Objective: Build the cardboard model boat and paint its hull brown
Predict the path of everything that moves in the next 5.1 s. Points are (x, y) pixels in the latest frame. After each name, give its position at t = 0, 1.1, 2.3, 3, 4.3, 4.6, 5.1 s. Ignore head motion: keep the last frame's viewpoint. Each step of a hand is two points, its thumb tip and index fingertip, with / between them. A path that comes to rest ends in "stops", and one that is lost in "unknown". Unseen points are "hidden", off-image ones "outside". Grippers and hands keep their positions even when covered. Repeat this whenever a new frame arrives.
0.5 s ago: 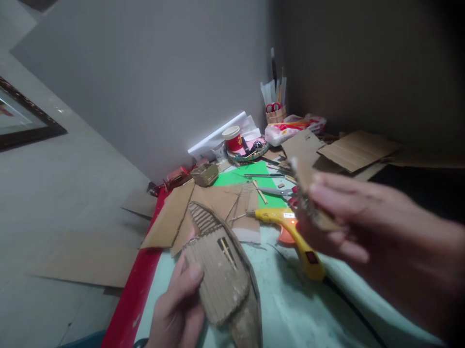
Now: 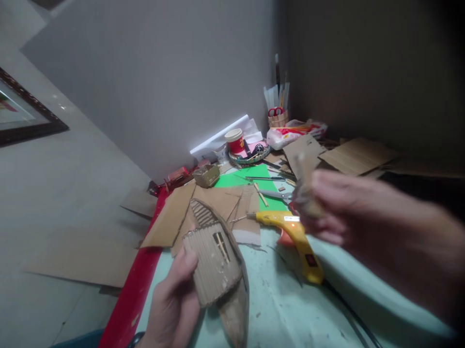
cardboard model boat: (218, 268) (197, 270) (200, 278) (197, 278) (199, 275) (195, 270) (210, 275)
left hand: (191, 250)/(195, 227) (171, 252)/(177, 232) (180, 262)/(181, 227) (179, 263)/(179, 227) (181, 258)/(177, 231) (175, 252)/(179, 230) (192, 255)/(189, 231)

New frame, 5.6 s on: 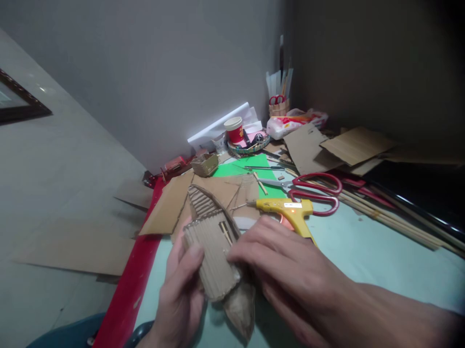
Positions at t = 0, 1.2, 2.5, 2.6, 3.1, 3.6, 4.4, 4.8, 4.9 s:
cardboard model boat: (218, 257) (206, 252) (214, 255) stops
left hand: (196, 239)/(192, 218) (186, 235)/(183, 216) (195, 234)/(192, 218) (196, 235)/(194, 220) (194, 237)/(193, 218) (196, 239)/(195, 220) (196, 238)/(197, 221) (191, 241)/(196, 221) (190, 240)/(197, 222)
right hand: (260, 270)/(230, 268) (256, 289)/(223, 265) (246, 275)/(228, 280) (248, 277)/(229, 285) (256, 283)/(239, 299) (260, 282)/(241, 306) (257, 285)/(242, 306) (256, 283)/(236, 291) (254, 284)/(232, 284)

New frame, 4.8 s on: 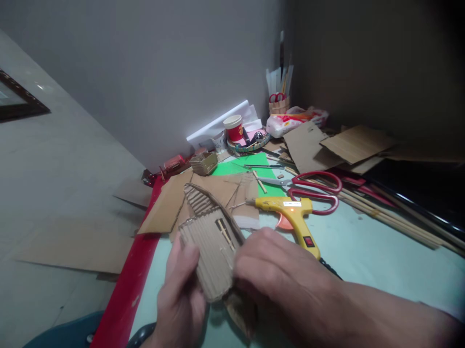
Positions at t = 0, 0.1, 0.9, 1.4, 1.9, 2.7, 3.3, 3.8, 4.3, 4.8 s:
cardboard model boat: (214, 254) (212, 255) (212, 254) (214, 252) (212, 248) (215, 249) (217, 250) (213, 258) (203, 250) (188, 228)
left hand: (188, 240)/(194, 220) (187, 238)/(195, 220) (187, 237)/(192, 217) (196, 240)/(187, 215) (189, 235)/(186, 215) (191, 237)/(193, 222) (196, 239)/(195, 221) (178, 235)/(179, 225) (169, 230)/(179, 219) (159, 214)/(166, 202)
right hand: (253, 282)/(233, 291) (251, 283)/(229, 283) (253, 271)/(237, 277) (256, 264)/(248, 282) (260, 274)/(259, 296) (255, 265)/(248, 291) (262, 261)/(257, 276) (303, 179)/(284, 185) (324, 161)/(312, 175) (266, 234)/(296, 248)

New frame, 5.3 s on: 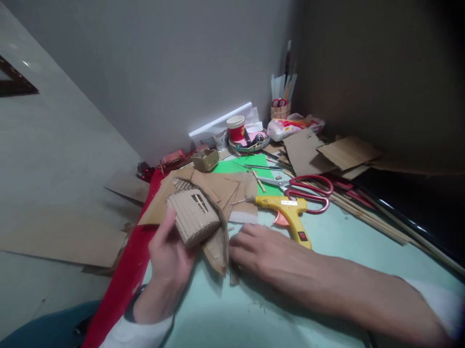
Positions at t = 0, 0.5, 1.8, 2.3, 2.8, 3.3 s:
cardboard model boat: (199, 219) (187, 216) (214, 232) (209, 233) (206, 233) (204, 232)
short cardboard strip: (233, 269) (232, 256) (255, 212) (244, 244) (258, 265) (258, 265)
left hand: (173, 206)/(179, 196) (161, 205)/(168, 195) (189, 223)/(202, 205) (184, 228)/(189, 203) (179, 229)/(182, 200) (178, 228)/(182, 201)
right hand: (246, 267)/(238, 270) (258, 254)/(242, 262) (255, 201)/(263, 209) (261, 242)/(258, 250) (277, 235)/(273, 236) (296, 212)/(301, 206)

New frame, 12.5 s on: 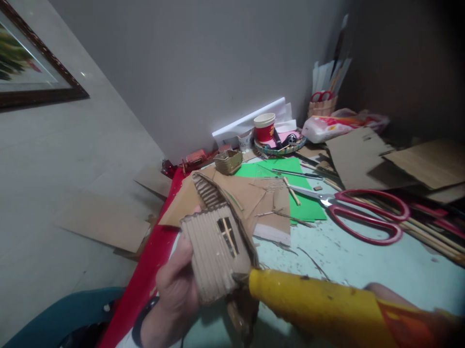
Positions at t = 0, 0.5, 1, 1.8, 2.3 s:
cardboard model boat: (220, 251) (220, 247) (205, 231) (205, 236) (208, 235)
short cardboard strip: hidden hidden (292, 309) (281, 296) (288, 309)
yellow hot glue gun: hidden hidden (357, 217) (355, 237) (355, 237)
left hand: (195, 238)/(191, 247) (191, 233)/(192, 222) (176, 218)/(186, 204) (175, 222)/(183, 208) (178, 222)/(184, 207)

